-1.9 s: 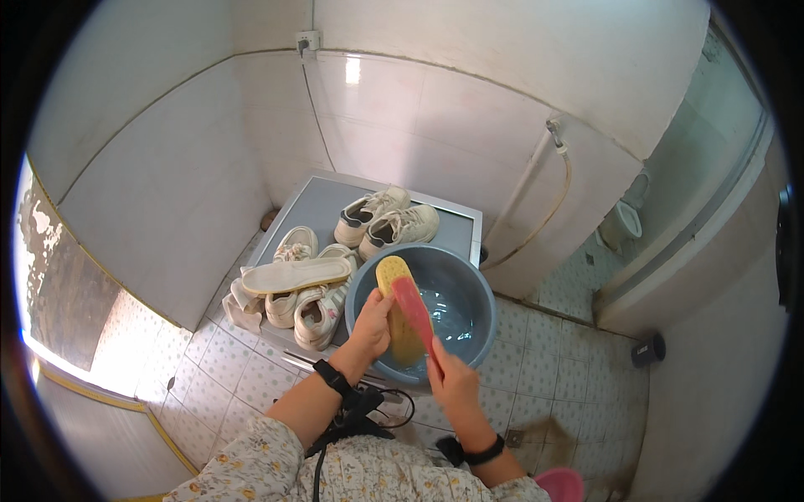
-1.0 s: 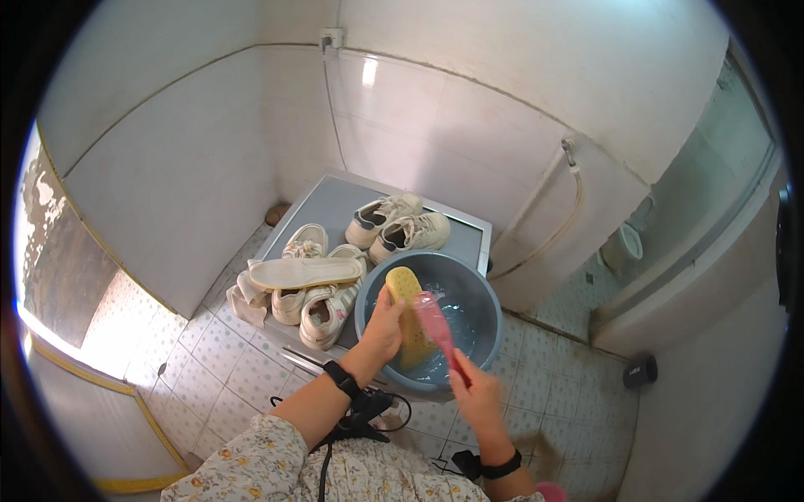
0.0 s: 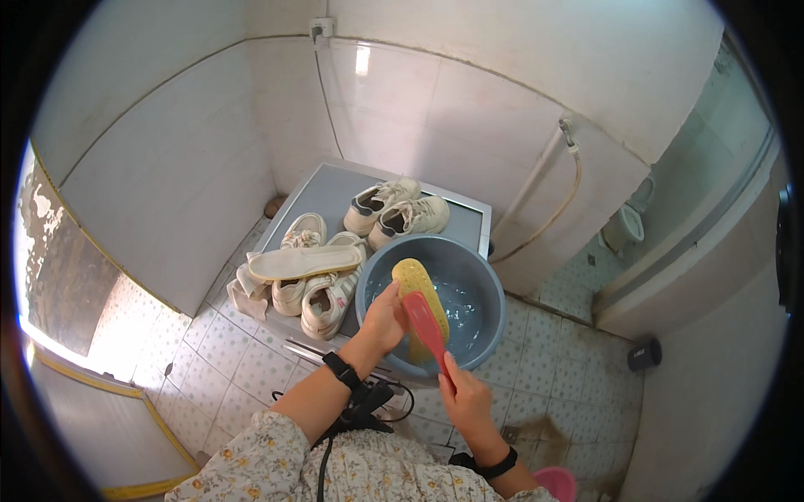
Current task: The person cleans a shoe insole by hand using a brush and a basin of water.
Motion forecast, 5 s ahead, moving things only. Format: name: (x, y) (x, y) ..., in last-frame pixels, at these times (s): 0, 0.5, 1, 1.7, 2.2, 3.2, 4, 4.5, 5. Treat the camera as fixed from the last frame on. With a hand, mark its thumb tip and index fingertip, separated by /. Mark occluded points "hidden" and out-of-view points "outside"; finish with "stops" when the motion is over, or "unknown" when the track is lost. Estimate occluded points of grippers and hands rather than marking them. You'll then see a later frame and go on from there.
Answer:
pink scrub brush: (431, 335) (463, 349) (472, 346) (469, 350) (467, 352) (463, 347) (461, 346) (475, 326) (463, 328)
white and yellow insole: (425, 306) (408, 286) (419, 250) (415, 256) (378, 250) (331, 261) (325, 267) stops
white and yellow insole: (304, 261) (304, 261) (304, 261) (304, 261) (304, 261) (304, 261) (336, 230) (429, 302) (424, 310)
left hand: (400, 285)/(412, 276) (387, 262)/(399, 253) (403, 229)/(415, 213) (403, 248)/(413, 246) (368, 219)/(372, 224) (286, 256)/(287, 244) (299, 235)/(303, 221) (401, 301)/(403, 283) (394, 319)/(392, 312)
right hand: (441, 374)/(445, 350) (472, 390)/(478, 370) (475, 384)/(486, 365) (472, 388)/(481, 369) (470, 390)/(478, 371) (466, 388)/(475, 370) (465, 385)/(476, 366) (482, 356)/(487, 336) (472, 341)/(472, 338)

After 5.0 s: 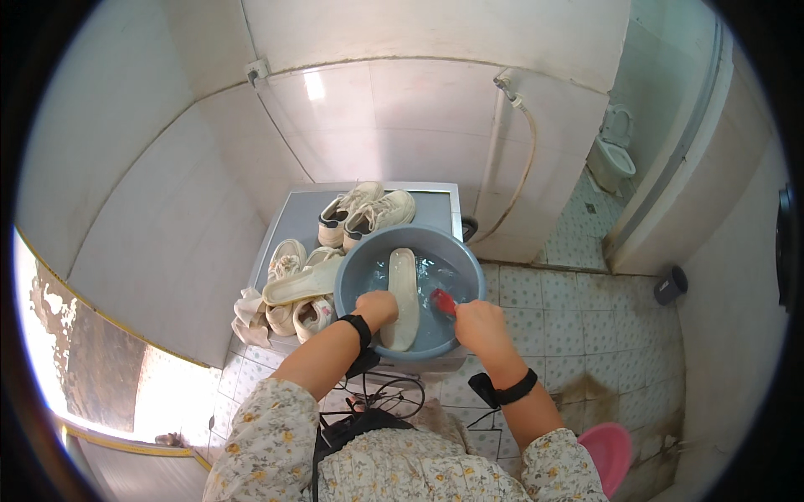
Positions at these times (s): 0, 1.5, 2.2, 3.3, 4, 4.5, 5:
pink scrub brush: (450, 307) (405, 325) (402, 328) (417, 286) (414, 305) (429, 289) (441, 288)
white and yellow insole: (402, 299) (394, 288) (389, 288) (389, 294) (388, 293) (391, 291) (384, 292)
left hand: (388, 316)/(386, 310) (379, 286)/(417, 282) (376, 284)/(412, 278) (385, 282)/(416, 276) (387, 286)/(408, 280) (387, 285)/(408, 278) (391, 291)/(401, 280)
right hand: (462, 318)/(463, 316) (419, 361)/(419, 335) (413, 360)/(412, 337) (424, 325)/(426, 301) (428, 344)/(429, 315) (432, 334)/(436, 310) (450, 319)/(451, 303)

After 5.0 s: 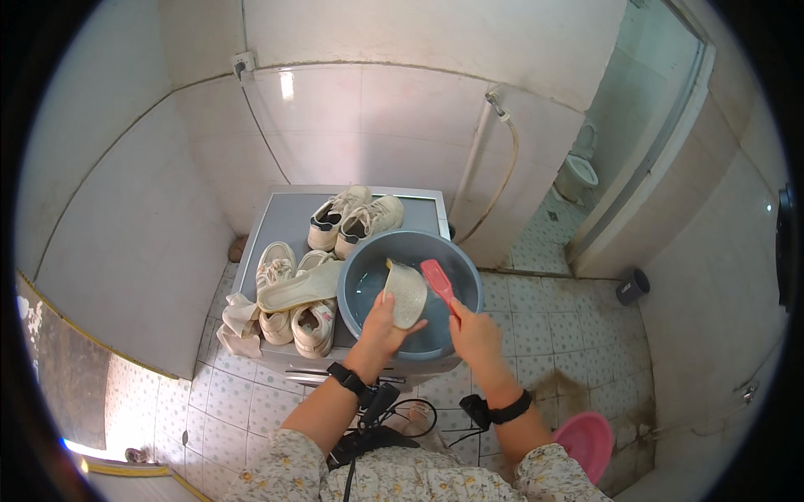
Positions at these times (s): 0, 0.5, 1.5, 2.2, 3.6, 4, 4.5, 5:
pink scrub brush: (443, 290) (450, 299) (412, 294) (411, 327) (427, 296) (434, 286) (458, 297) (420, 312)
white and yellow insole: (404, 294) (408, 294) (408, 298) (411, 290) (405, 295) (418, 309) (400, 306) (395, 302)
left hand: (391, 294)/(399, 283) (389, 295)/(402, 287) (378, 290)/(404, 283) (371, 293)/(402, 290) (387, 295)/(402, 287) (401, 309)/(411, 298) (388, 299)/(387, 282) (394, 311)/(392, 279)
right hand: (455, 319)/(453, 304) (460, 334)/(459, 315) (427, 329)/(426, 307) (427, 364)/(424, 343) (439, 334)/(440, 312) (433, 318)/(446, 295) (462, 324)/(465, 303) (436, 345)/(432, 322)

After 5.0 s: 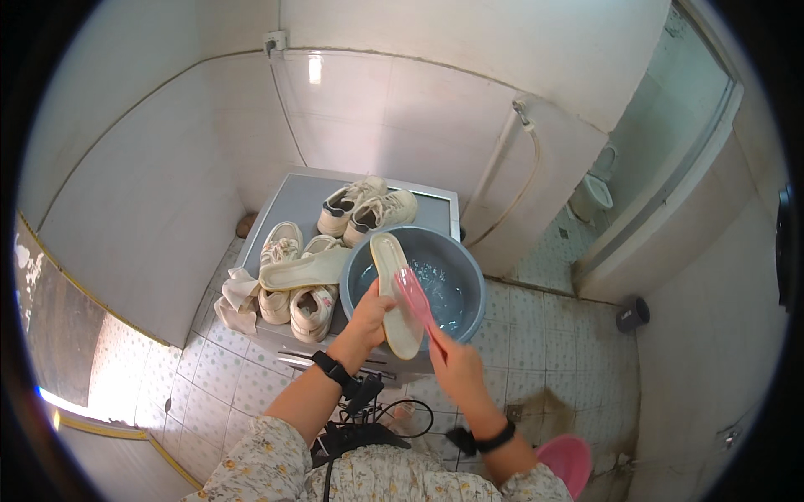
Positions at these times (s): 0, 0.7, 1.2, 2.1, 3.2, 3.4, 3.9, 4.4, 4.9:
pink scrub brush: (421, 309) (427, 322) (429, 331) (423, 327) (404, 299) (420, 318) (441, 297) (404, 291) (417, 317)
left hand: (395, 305)/(398, 272) (401, 305)/(402, 273) (400, 302)/(402, 274) (394, 285)/(405, 277) (370, 275)/(399, 274) (380, 276)/(405, 275) (366, 264)/(381, 260) (376, 268)/(383, 270) (380, 266)/(394, 262)
right hand: (432, 344)/(431, 321) (435, 362)/(434, 341) (439, 364)/(437, 341) (435, 368)/(434, 345) (417, 340)/(415, 318) (441, 357)/(440, 333) (451, 319)/(449, 303) (420, 331)/(419, 309) (431, 354)/(430, 333)

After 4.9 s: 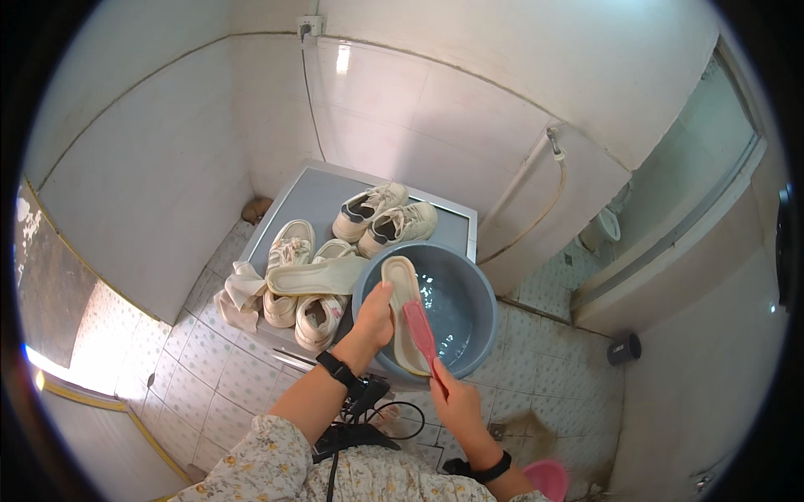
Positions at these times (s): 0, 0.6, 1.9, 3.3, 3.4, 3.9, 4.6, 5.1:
pink scrub brush: (425, 339) (422, 300) (457, 318) (414, 331) (407, 293) (415, 282) (430, 311) (426, 283)
left hand: (390, 280)/(405, 277) (392, 285)/(407, 282) (377, 275)/(403, 272) (373, 273)/(407, 272) (373, 272)/(405, 271) (391, 278)/(401, 267) stops
right hand: (435, 377)/(436, 356) (431, 343)/(435, 321) (464, 349)/(465, 330) (423, 367)/(426, 342) (418, 337)/(420, 310) (426, 323)/(429, 301) (441, 350)/(444, 329) (433, 325)/(436, 305)

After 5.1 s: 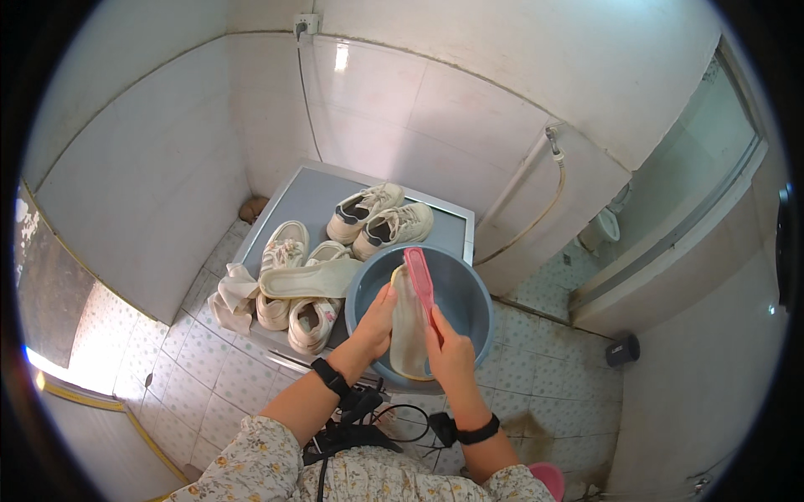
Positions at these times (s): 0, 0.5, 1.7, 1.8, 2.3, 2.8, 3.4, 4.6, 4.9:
pink scrub brush: (425, 289) (412, 299) (407, 309) (422, 296) (449, 318) (420, 306) (419, 329) (456, 333) (448, 330)
white and yellow insole: (407, 321) (403, 321) (403, 322) (404, 322) (404, 322) (403, 322) (404, 321) (407, 315) (393, 308)
left hand: (391, 285)/(406, 278) (381, 282)/(406, 281) (387, 284)/(398, 274) (388, 282)/(398, 270) (384, 285)/(396, 276) (383, 285)/(396, 278) (382, 284)/(398, 280) (394, 311)/(410, 299) (386, 304)/(381, 284)
right hand: (431, 331)/(435, 311) (418, 343)/(422, 321) (415, 352)/(418, 327) (427, 338)/(434, 313) (458, 342)/(458, 329) (430, 349)/(435, 326) (426, 368)/(432, 345) (467, 363)/(468, 348) (455, 348)/(454, 338)

